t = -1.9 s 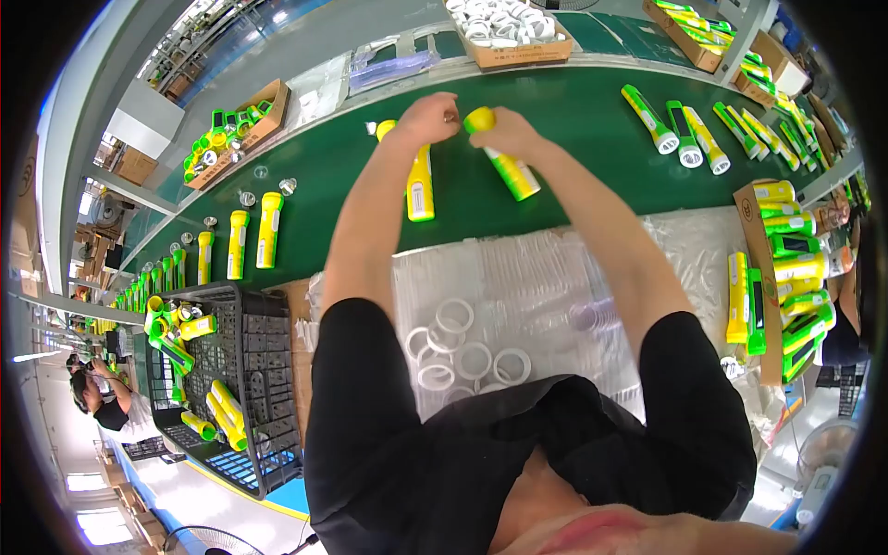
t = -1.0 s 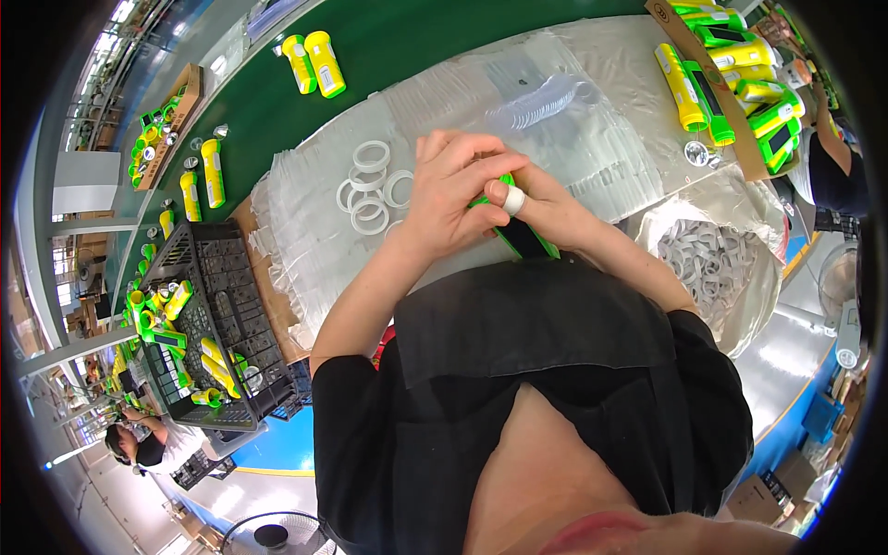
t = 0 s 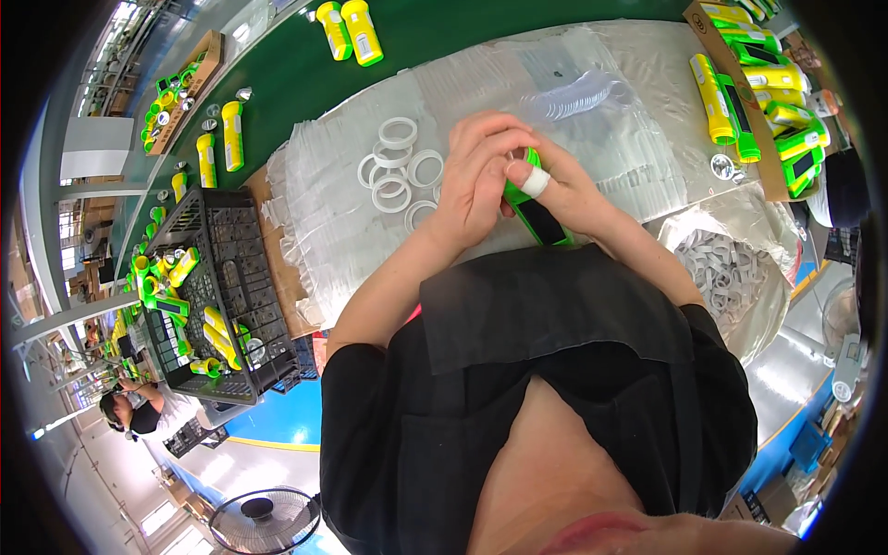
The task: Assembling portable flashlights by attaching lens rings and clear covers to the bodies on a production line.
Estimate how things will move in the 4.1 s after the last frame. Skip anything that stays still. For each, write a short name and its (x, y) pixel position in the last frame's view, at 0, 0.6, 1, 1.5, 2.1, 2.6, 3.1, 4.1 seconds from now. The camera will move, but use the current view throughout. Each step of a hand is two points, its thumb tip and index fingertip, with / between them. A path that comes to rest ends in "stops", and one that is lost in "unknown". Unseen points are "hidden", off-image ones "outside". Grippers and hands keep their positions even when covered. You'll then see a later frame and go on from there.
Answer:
yellow and green flashlight: (534, 205) (518, 128) (513, 136) (525, 135) (528, 133) (535, 141) (537, 137) (539, 145)
white plastic lens ring: hidden (426, 107) (482, 87) (527, 88) (528, 75) (549, 94) (547, 82) (554, 88)
left hand: (506, 157)/(535, 138) (441, 112)/(436, 81) (497, 128)/(484, 95) (533, 138)/(516, 92) (548, 118)/(521, 82) (562, 134)/(539, 96) (565, 124)/(538, 88) (567, 122)/(541, 88)
right hand: (510, 158)/(494, 153) (502, 99)/(492, 74) (495, 102)/(480, 73) (544, 109)/(532, 63) (540, 95)/(553, 56) (553, 130)/(554, 77) (543, 102)/(560, 67) (547, 97)/(559, 67)

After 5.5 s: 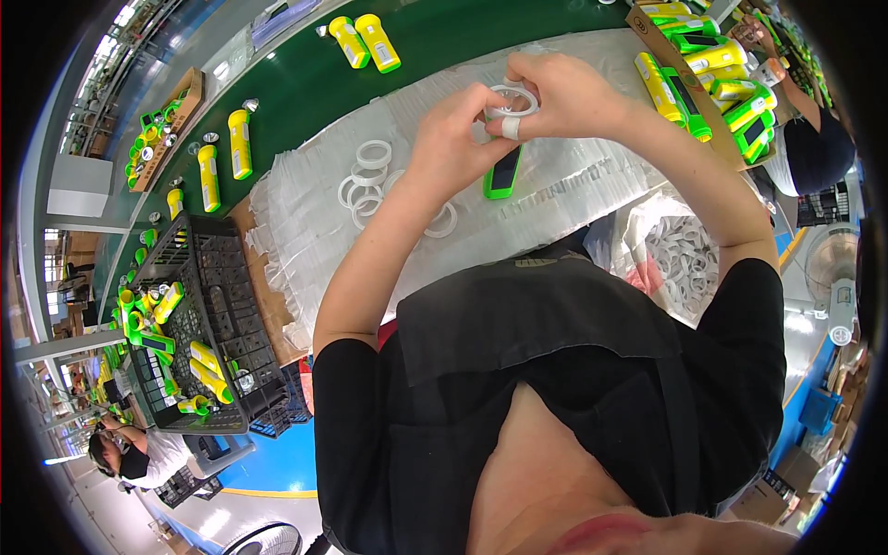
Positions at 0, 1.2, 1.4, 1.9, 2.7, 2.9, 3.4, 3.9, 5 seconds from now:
yellow and green flashlight: (504, 160) outside stops
yellow and green flashlight: (377, 43) (393, 31) (418, 40) (493, 165) (551, 180) (546, 176) (504, 200) (483, 144) (492, 143)
white plastic lens ring: (509, 103) outside stops
white plastic lens ring: (430, 214) (430, 214) (430, 214) (430, 214) (430, 214) (430, 214) (432, 215) (435, 217) (493, 104)
left hand: (520, 137)/(501, 107) (425, 58)/(415, 46) (442, 69)/(428, 49) (401, 56)/(452, 69) (499, 135)/(486, 101) (508, 133)/(497, 97) (477, 159)/(498, 139) (438, 243)/(458, 203) (499, 145)/(491, 108)
right hand: (510, 119)/(524, 83) (427, 17)/(439, 21) (395, 15)/(399, 28) (471, 131)/(458, 138) (546, 133)/(519, 127) (535, 136)/(509, 131) (485, 154)/(468, 158) (470, 117)/(454, 96) (514, 125)/(489, 88)

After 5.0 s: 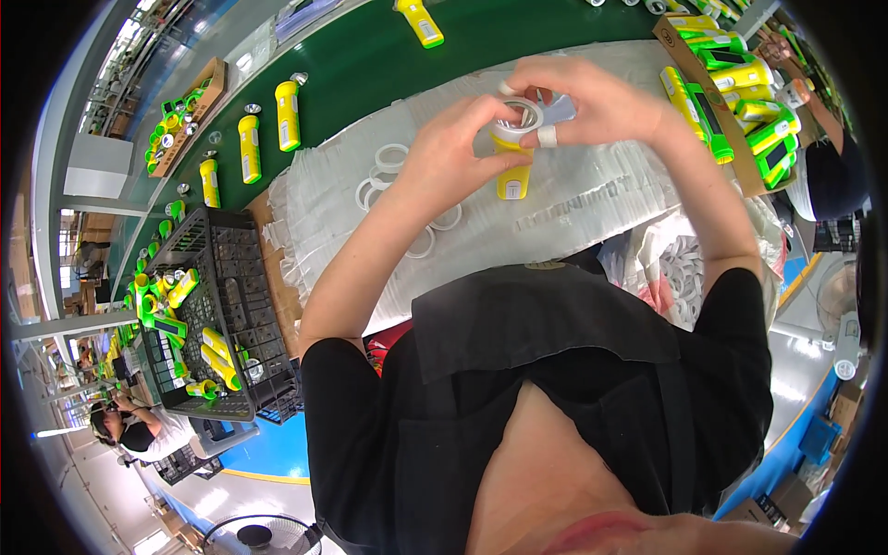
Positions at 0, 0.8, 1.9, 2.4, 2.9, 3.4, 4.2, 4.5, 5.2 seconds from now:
yellow and green flashlight: (513, 158) (524, 163) (525, 169) (523, 159) (461, 143) (402, 7) (409, 25) stops
yellow and green flashlight: (419, 21) (419, 21) (419, 21) (419, 21) (419, 21) (464, 11) (511, 196) (548, 200) (526, 215)
white plastic lens ring: (518, 115) (528, 118) (534, 116) (520, 104) (438, 166) (409, 31) stops
left hand: (521, 157)/(515, 119) (541, 149)/(532, 114) (543, 142)/(531, 111) (534, 132)/(517, 103) (479, 159)/(495, 125) (430, 35)/(423, 27) (516, 174)/(527, 153) (521, 121)/(504, 92) (501, 191)/(524, 161)
right hand: (538, 138)/(515, 99) (525, 125)/(545, 88) (535, 134)/(546, 99) (527, 119)/(529, 70) (510, 238)/(472, 213) (441, 11)/outside (489, 169)/(472, 165) (548, 146)/(524, 138) (509, 193)/(490, 177)

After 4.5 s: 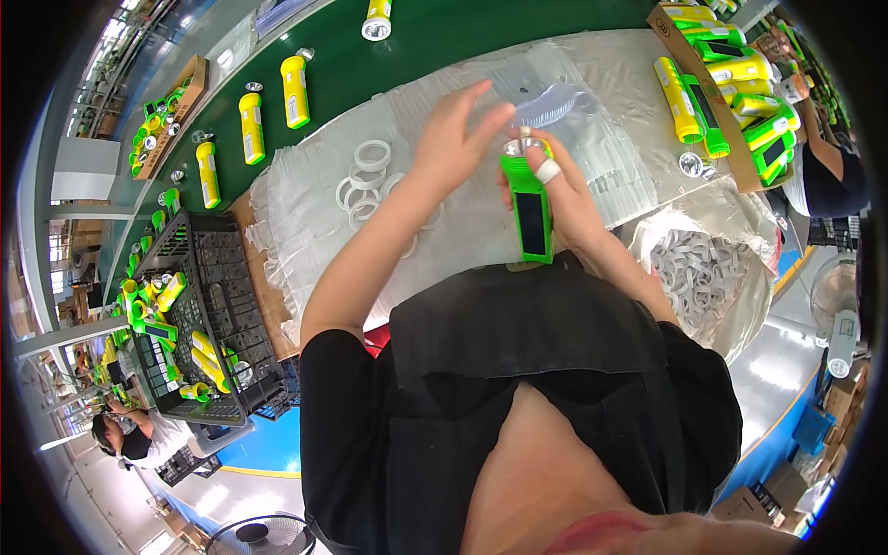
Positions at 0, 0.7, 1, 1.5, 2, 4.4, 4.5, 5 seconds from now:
yellow and green flashlight: (529, 203) (507, 224) (476, 209) (463, 151) (470, 154) outside outside outside
yellow and green flashlight: (294, 92) (294, 92) (294, 92) (294, 92) (294, 92) (294, 92) (330, 75) (409, 50)
white plastic lens ring: (427, 215) (427, 215) (427, 215) (427, 215) (441, 107) outside outside outside
left hand: (504, 114)/(486, 84) (481, 192)/(505, 158) (449, 165)/(472, 128) (429, 202)/(437, 155) (463, 142)/(447, 112) (360, 37)/(322, 15) (354, 41)/(327, 33) (368, 8)/(415, 25)
right hand: (532, 142)/(506, 133) (489, 193)/(470, 175) (469, 166)/(450, 150) (463, 121)/(449, 96) (455, 128)/(445, 97) outside outside (402, 72)/(401, 60)

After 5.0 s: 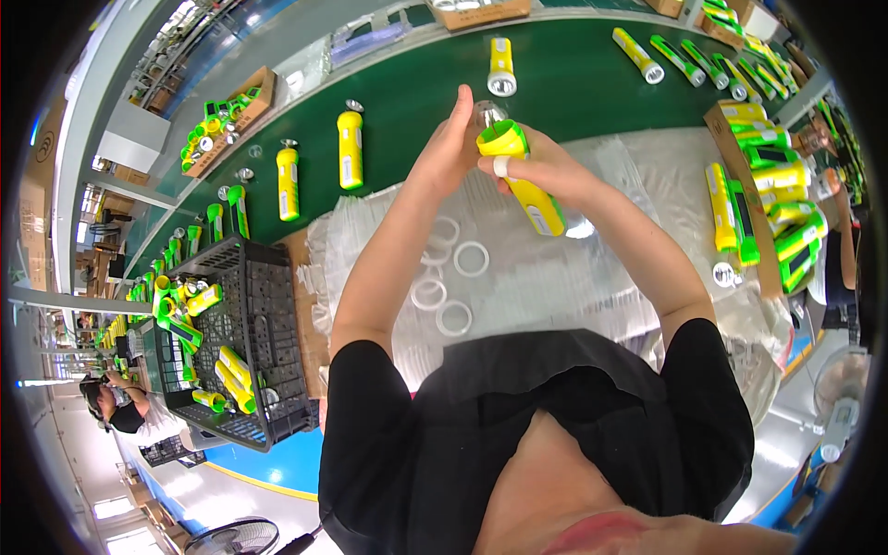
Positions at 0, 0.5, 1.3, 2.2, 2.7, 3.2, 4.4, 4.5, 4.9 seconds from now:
yellow and green flashlight: (522, 180) (575, 342) (609, 329) (542, 293) (545, 291) (574, 294) (575, 290) stops
white plastic lens ring: (472, 258) (472, 258) (472, 258) (471, 253) (514, 214) (522, 216) (594, 232) (595, 225) (592, 217)
left hand: (461, 84)/(497, 104) (560, 253)/(578, 251) (577, 253)/(591, 220) (474, 271)/(484, 244) (524, 251)/(519, 217) (524, 247)/(530, 213) (598, 263)/(593, 226) (597, 258)/(593, 222) (596, 246)/(591, 215)
right hand: (487, 163)/(483, 143) (556, 268)/(534, 252) (604, 260)/(578, 243) (533, 230)/(518, 200) (518, 237)/(509, 203) (530, 236)/(528, 176) (604, 250)/(603, 216) (597, 239)/(607, 205) (582, 221)/(610, 201)

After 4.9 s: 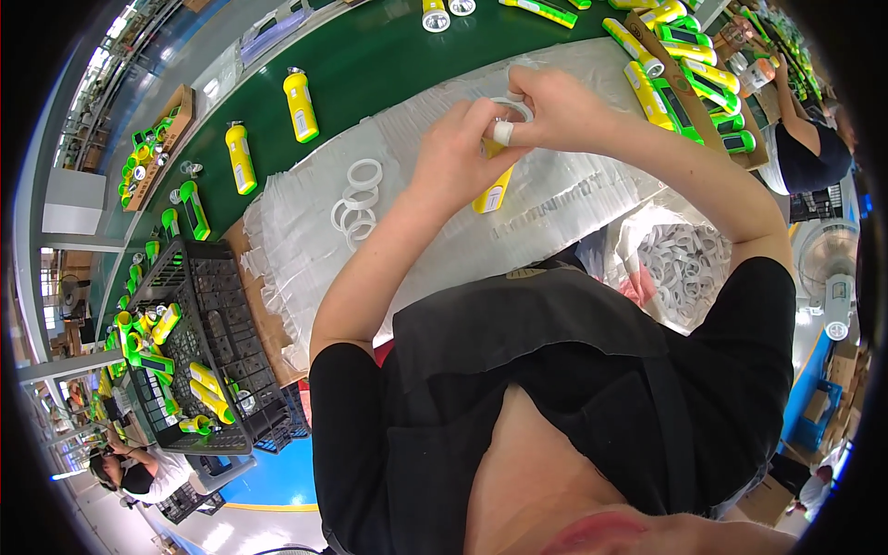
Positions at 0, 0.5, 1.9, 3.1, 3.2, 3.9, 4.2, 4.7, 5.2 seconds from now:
yellow and green flashlight: (494, 175) (492, 171) (381, 24) (416, 24) stops
yellow and green flashlight: (647, 94) (647, 94) (645, 100) (505, 230) (505, 231) (543, 195) (510, 210) (438, 184) (432, 159)
white plastic lens ring: (508, 118) (503, 112) (393, 22) (419, 31) stops
white plastic lens ring: (364, 173) (364, 173) (364, 173) (364, 173) (364, 173) (364, 173) (364, 173) (364, 173) (372, 128)
left hand: (519, 145)/(504, 114) (516, 144)/(497, 112) (399, 25)/(385, 15) (478, 161)/(498, 153) (480, 165)/(501, 158) (490, 141)/(481, 106) (475, 185)/(488, 151) (415, 170)/(410, 134) (387, 154)/(375, 143)
right hand: (498, 124)/(523, 101) (496, 141)/(500, 101) (659, 108)/(633, 99) (470, 189)/(455, 164) (471, 188)/(454, 168) (532, 151)/(505, 143) (482, 175)/(466, 168) (429, 155)/(412, 143) (419, 145)/(407, 125)

